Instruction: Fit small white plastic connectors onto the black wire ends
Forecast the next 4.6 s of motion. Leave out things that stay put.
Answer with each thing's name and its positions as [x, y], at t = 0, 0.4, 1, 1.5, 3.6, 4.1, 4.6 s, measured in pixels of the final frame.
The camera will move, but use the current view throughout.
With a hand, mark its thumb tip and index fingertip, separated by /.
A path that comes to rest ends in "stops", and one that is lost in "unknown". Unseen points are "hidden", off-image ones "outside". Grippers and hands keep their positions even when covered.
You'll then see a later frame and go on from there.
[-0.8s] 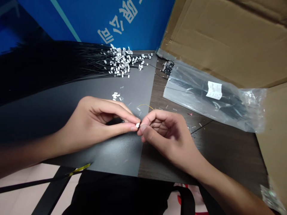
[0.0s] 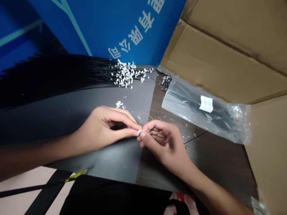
black wire with white connector: [141, 134] [131, 142] [102, 116] [75, 103] hidden hidden hidden
small bunch of black wires: hidden hidden hidden hidden hidden [205, 115] [200, 120]
left hand: [139, 133]/[145, 134] [112, 109]/[113, 107] outside/[43, 12] outside/[65, 10] [144, 88]/[145, 87] unknown
right hand: [134, 141]/[140, 140] [159, 107]/[156, 110] [151, 88]/[153, 82] [155, 91]/[156, 85] unknown

